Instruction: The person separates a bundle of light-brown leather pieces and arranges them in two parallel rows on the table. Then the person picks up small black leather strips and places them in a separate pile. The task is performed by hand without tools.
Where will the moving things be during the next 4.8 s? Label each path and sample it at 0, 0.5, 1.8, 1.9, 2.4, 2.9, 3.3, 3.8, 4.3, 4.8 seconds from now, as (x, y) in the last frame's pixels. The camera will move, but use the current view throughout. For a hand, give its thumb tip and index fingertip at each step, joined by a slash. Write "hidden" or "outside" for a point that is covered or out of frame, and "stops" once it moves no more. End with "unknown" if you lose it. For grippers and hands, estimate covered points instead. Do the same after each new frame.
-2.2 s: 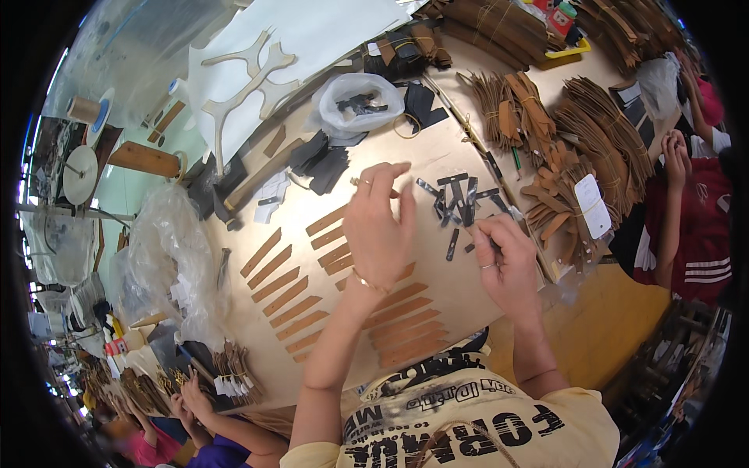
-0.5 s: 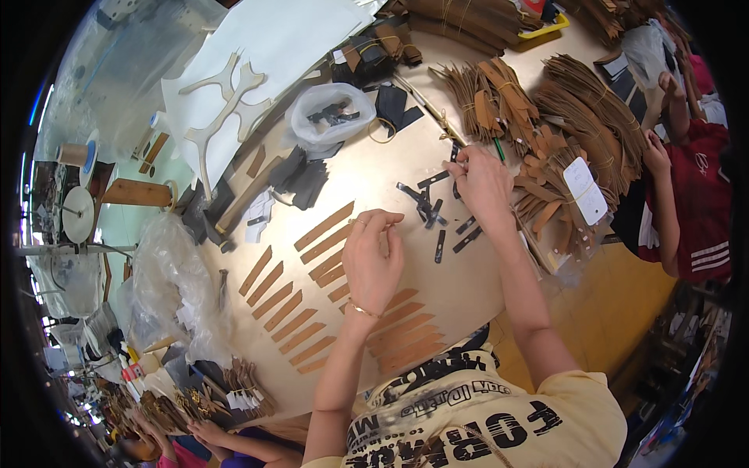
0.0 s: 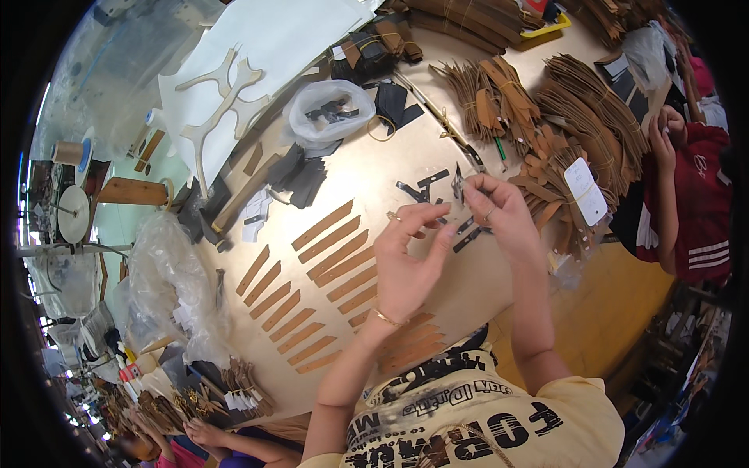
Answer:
small black strip: (458, 185) (447, 208) (434, 231) (442, 237) (446, 242) (430, 232) (356, 206) (422, 243) (382, 214) (438, 224)
left hand: (446, 226)/(444, 208) (436, 215)/(437, 217) (429, 249)/(427, 233) (432, 252)/(433, 234) (437, 254)/(439, 234) (419, 251)/(422, 236) (347, 226)/(354, 218) (411, 249)/(417, 238) (363, 225)/(366, 213) (428, 245)/(429, 229)
right hand: (464, 188)/(461, 194) (455, 220)/(455, 217) (454, 243)/(470, 206) (454, 253)/(453, 244) (454, 251)/(455, 243) (440, 257)/(437, 249) (450, 257)/(447, 249) (436, 264)/(436, 257) (471, 242)/(477, 240) (444, 246)/(445, 237)

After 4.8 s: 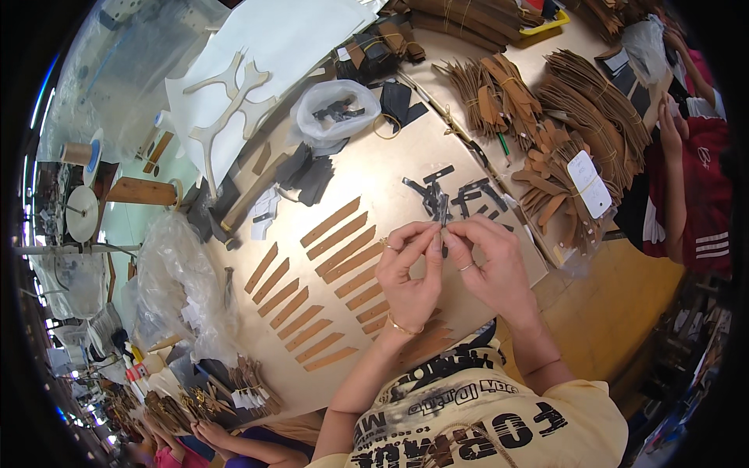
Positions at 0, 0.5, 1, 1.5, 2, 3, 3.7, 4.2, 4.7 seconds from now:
small black strip: (444, 218) (447, 226) (443, 221) (446, 220) (452, 223) (429, 271) (446, 346) (423, 330) (460, 300)
left hand: (434, 239)/(435, 223) (440, 234)/(441, 220) (426, 226)/(426, 214) (429, 229)/(432, 218) (443, 236)/(444, 222) (408, 286)/(414, 274) (433, 355)/(434, 347) (405, 341)/(409, 329) (446, 319)/(451, 306)
right hand: (450, 239)/(451, 230) (457, 234)/(457, 225) (461, 235)/(458, 224) (462, 232)/(462, 226) (460, 236)/(461, 228) (445, 280)/(442, 264) (447, 349)/(456, 342) (422, 350)/(428, 342) (462, 319)/(464, 314)

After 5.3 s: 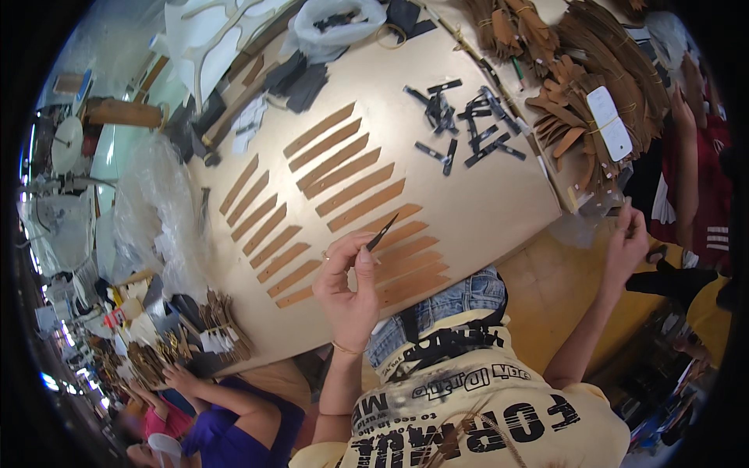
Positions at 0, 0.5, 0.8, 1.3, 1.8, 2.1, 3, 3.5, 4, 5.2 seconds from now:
small black strip: (382, 233) (423, 320) (391, 326) (387, 308) (386, 302) (385, 301) (384, 301) (386, 301) stops
left hand: (370, 252)/(374, 240) (420, 338)/(427, 328) (394, 334)/(387, 313) (388, 312)/(388, 308) (388, 304)/(385, 304) (387, 304)/(385, 304) (385, 303)/(382, 305) (379, 325)/(382, 301) (377, 324)/(382, 299) (449, 254)/(428, 208)
right hand: (618, 206)/(617, 212) (446, 319)/(431, 303) (419, 319)/(414, 310) (412, 305)/(410, 291) (412, 298)/(422, 279) (411, 296)/(423, 280) (406, 297)/(418, 281) (410, 304)/(399, 294) (454, 281)/(441, 272) (461, 215)/(458, 213)

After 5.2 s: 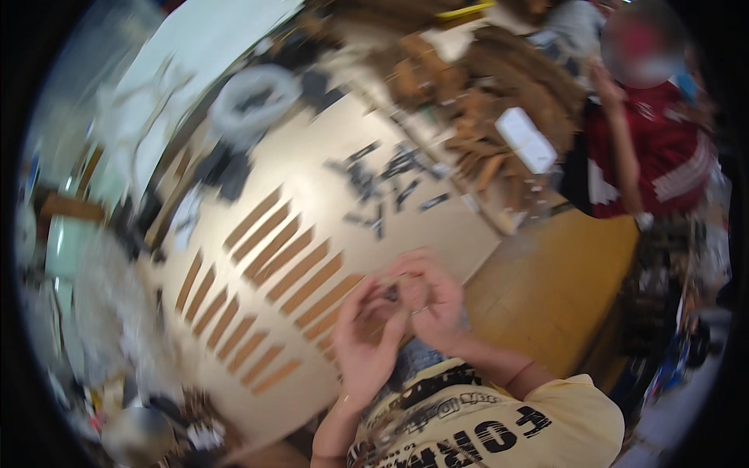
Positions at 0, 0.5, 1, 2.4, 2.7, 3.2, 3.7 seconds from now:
small black strip: (392, 292) (405, 221) (366, 334) (358, 354) stops
left hand: (399, 311)/(369, 274) (401, 230)/(396, 213) (360, 352)/(355, 330) (353, 362)/(350, 358) (353, 362)/(350, 358) (349, 362)/(343, 361) (351, 370)/(345, 361)
right hand: (401, 275)/(397, 273) (470, 197)/(453, 198) (382, 329)/(370, 305) (369, 351)/(369, 331) (371, 350)/(369, 330) (373, 348)/(368, 322) (388, 346)/(361, 333)

